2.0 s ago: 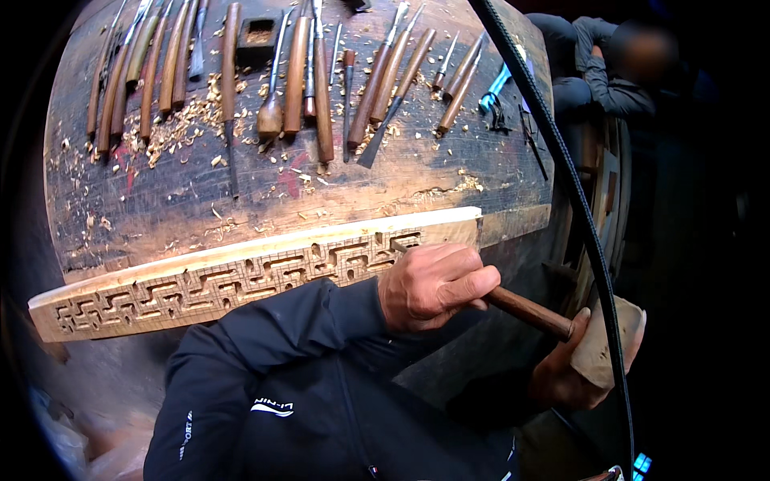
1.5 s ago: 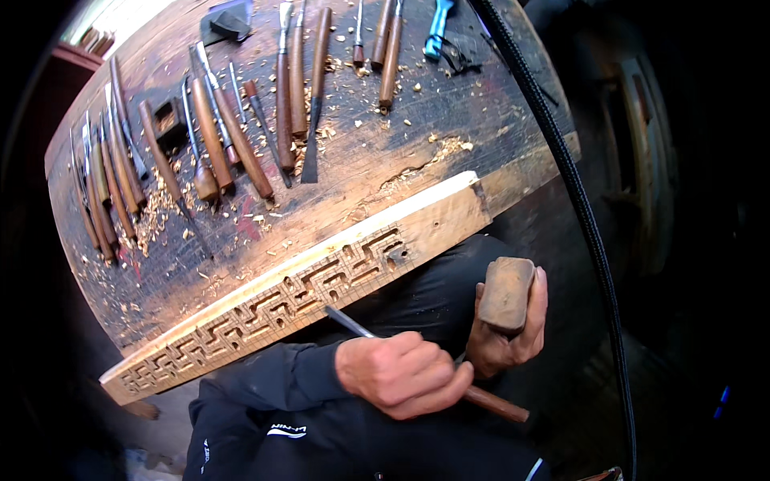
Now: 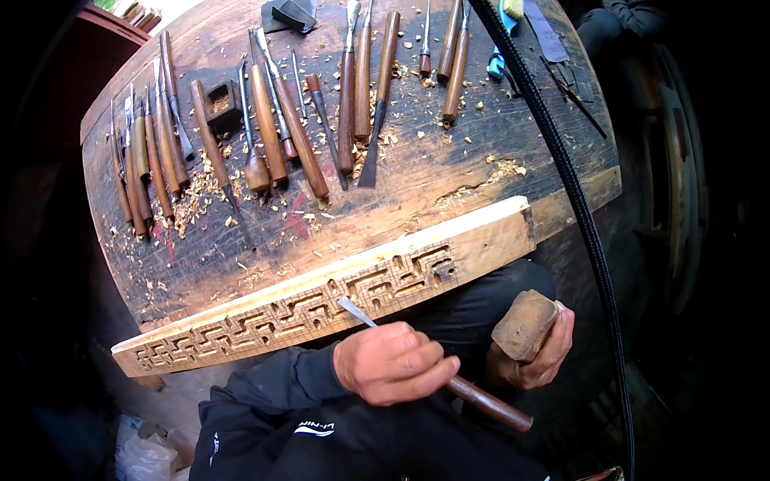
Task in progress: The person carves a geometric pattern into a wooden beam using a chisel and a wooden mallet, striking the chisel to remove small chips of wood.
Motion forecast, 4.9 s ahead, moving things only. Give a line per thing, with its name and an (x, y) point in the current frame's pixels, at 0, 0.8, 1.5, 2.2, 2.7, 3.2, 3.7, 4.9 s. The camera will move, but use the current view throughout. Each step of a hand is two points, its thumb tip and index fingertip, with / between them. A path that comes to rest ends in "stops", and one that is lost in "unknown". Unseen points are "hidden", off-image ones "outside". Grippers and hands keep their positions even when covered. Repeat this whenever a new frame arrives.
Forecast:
wooden mallet: (525, 327) (527, 312) (524, 308) (521, 306) (584, 310) (555, 457) (579, 398) (512, 417)
chisel with dark brown handle: (451, 382) (242, 298) (290, 266) (306, 276) (361, 217) (366, 216) (373, 195) (361, 245)
left hand: (429, 367)/(451, 357) (315, 281)/(311, 274) (368, 257)/(366, 249) (378, 260)/(382, 256) (383, 245)/(387, 242) (390, 247)/(387, 251) (382, 236)/(384, 233) (380, 251)/(386, 238)
right hand: (522, 308)/(567, 309) (515, 299)/(569, 289) (515, 296)/(566, 285) (519, 295)/(565, 282) (585, 284)/(680, 277) unknown

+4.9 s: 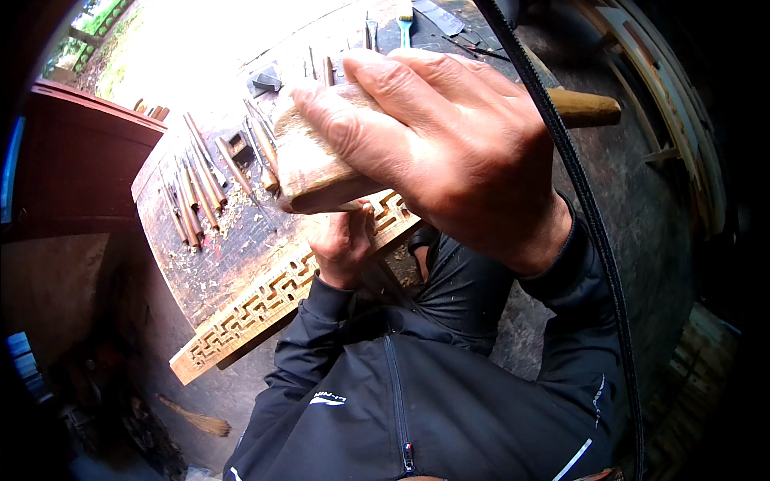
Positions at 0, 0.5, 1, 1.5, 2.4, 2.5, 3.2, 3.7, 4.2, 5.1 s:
wooden mallet: (327, 156) (305, 159) (345, 133) (384, 123) (433, 103) (452, 112) (431, 134) (440, 126) (386, 117) (374, 118)
chisel with dark brown handle: (343, 207) (348, 195) (335, 197) (324, 200) (289, 198) (277, 208) (276, 208) (297, 193) (316, 201) (315, 225)
left hand: (359, 210)/(357, 196) (366, 204)/(362, 205) (361, 205)/(358, 201) (363, 208)/(360, 202) (341, 205)/(331, 191) (339, 208)/(323, 191) (340, 211)/(326, 188) (347, 205)/(345, 187) (352, 207)/(354, 200) (358, 216)/(361, 209)
right hand: (347, 151)/(320, 92) (311, 134)/(307, 79) (366, 107)/(349, 70) (416, 108)/(373, 59) (458, 92)/(434, 42) (473, 112)/(451, 55) (465, 127)/(442, 83) (462, 109)/(456, 69) (418, 100)/(406, 51) (390, 121)/(387, 58)

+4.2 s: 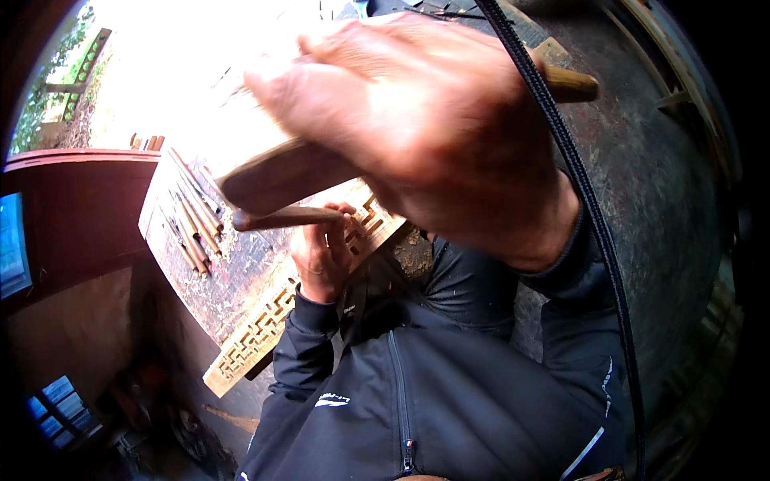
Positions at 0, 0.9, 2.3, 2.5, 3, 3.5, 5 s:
wooden mallet: (289, 156) (284, 156) (434, 156) (430, 155) stops
chisel with dark brown handle: (298, 216) (302, 240) (270, 272) (269, 270) (265, 259) (273, 260) (306, 253)
left hand: (337, 214)/(336, 208) (345, 222)/(346, 215) (326, 241)/(299, 232) (326, 239)/(300, 231) (319, 236)/(293, 228) (330, 237)/(309, 225) (360, 218)/(348, 212)
right hand: (327, 118)/(287, 71) (307, 150)/(277, 82) (453, 153)/(423, 115) (453, 151)/(422, 114) (454, 157)/(417, 114) stops

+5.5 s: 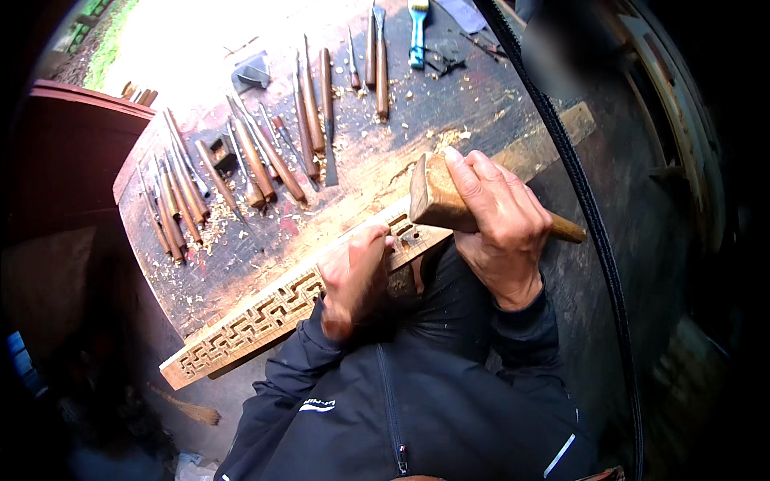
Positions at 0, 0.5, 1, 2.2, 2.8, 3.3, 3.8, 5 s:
wooden mallet: (443, 196) (477, 173) (481, 151) (484, 200) (445, 163) (391, 238) (410, 224) (492, 204)
chisel with dark brown handle: (367, 244) (368, 214) (397, 216) (321, 248) (347, 236) (364, 216) hidden (339, 225)
left hand: (387, 239)/(381, 234) (388, 219)/(374, 205) (384, 221)/(384, 218) (370, 229)/(371, 224) (384, 227)/(384, 224) (415, 237)/(391, 206) (389, 221)/(396, 220) (385, 226)/(380, 215)
right hand: (463, 196)/(456, 152) (448, 186)/(498, 86) (482, 141)/(498, 43) (475, 197)/(500, 159) (483, 157)/(462, 92) (420, 206)/(375, 121) (457, 191)/(405, 117) (483, 200)/(509, 125)

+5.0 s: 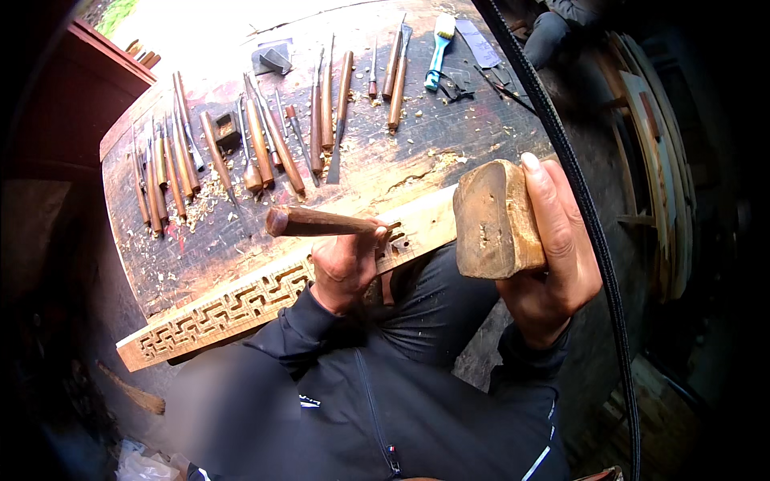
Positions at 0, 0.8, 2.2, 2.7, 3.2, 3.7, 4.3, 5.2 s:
wooden mallet: (499, 221) (462, 217) (512, 218) (481, 201) (451, 245) (534, 251) (504, 238) (519, 331)
chisel with dark brown handle: (333, 224) hidden (329, 217) (363, 232) (337, 224) (314, 217) (343, 229) (399, 263)
left hand: (377, 232)/(375, 220) (382, 232)/(393, 226) (380, 228)/(377, 217) (387, 231)/(393, 224) (394, 235)/(396, 227) (377, 218)/(372, 208) (389, 227)/(388, 217) (404, 241)/(403, 228)
right hand: (487, 218)/(529, 161) (500, 190)/(500, 127) (502, 219)/(537, 166) (503, 203)/(511, 136) (477, 219)/(492, 156) (515, 227)/(574, 177) (491, 234)/(541, 173) (524, 252)/(554, 234)

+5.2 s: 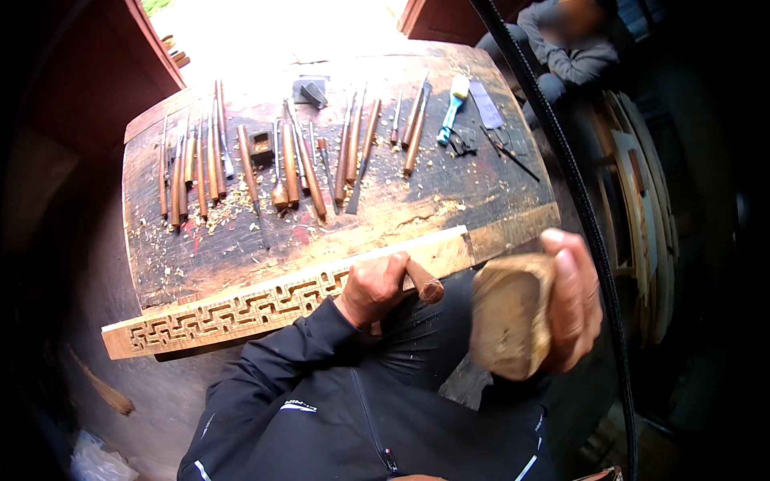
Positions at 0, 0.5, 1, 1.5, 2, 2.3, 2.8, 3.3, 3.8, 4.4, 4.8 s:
wooden mallet: (513, 315) (505, 304) (480, 243) (454, 244) (447, 243) (448, 246) (450, 244) (451, 245) (449, 243) (446, 246) (475, 240)
chisel with dark brown handle: (416, 274) (426, 282) (303, 215) (307, 223) (296, 173) (249, 175) (273, 179) (238, 174) stops
long chisel with light brown handle: (251, 186) (251, 186) (251, 186) (251, 186) (251, 186) (251, 186) (251, 186) (251, 186) (247, 176) (224, 107) (311, 207)
left hand: (405, 271)/(406, 260) (404, 268)/(408, 260) (334, 240)/(334, 229) (343, 254)/(332, 237) (294, 219)/(292, 206) (257, 223)/(248, 213) (270, 228)/(263, 224) (239, 224)/(231, 226) (251, 180)/(243, 190) (238, 123)/(234, 121) (337, 222)/(339, 208)
right hand: (514, 261)/(534, 242) (509, 272)/(547, 244) (477, 240)/(499, 213) (460, 252)/(468, 214) (460, 256)/(462, 213) (460, 257)/(462, 216) (461, 255)/(463, 216) (459, 254)/(461, 218) (461, 254)/(462, 217) (462, 259)/(458, 217) (466, 243)/(495, 213)

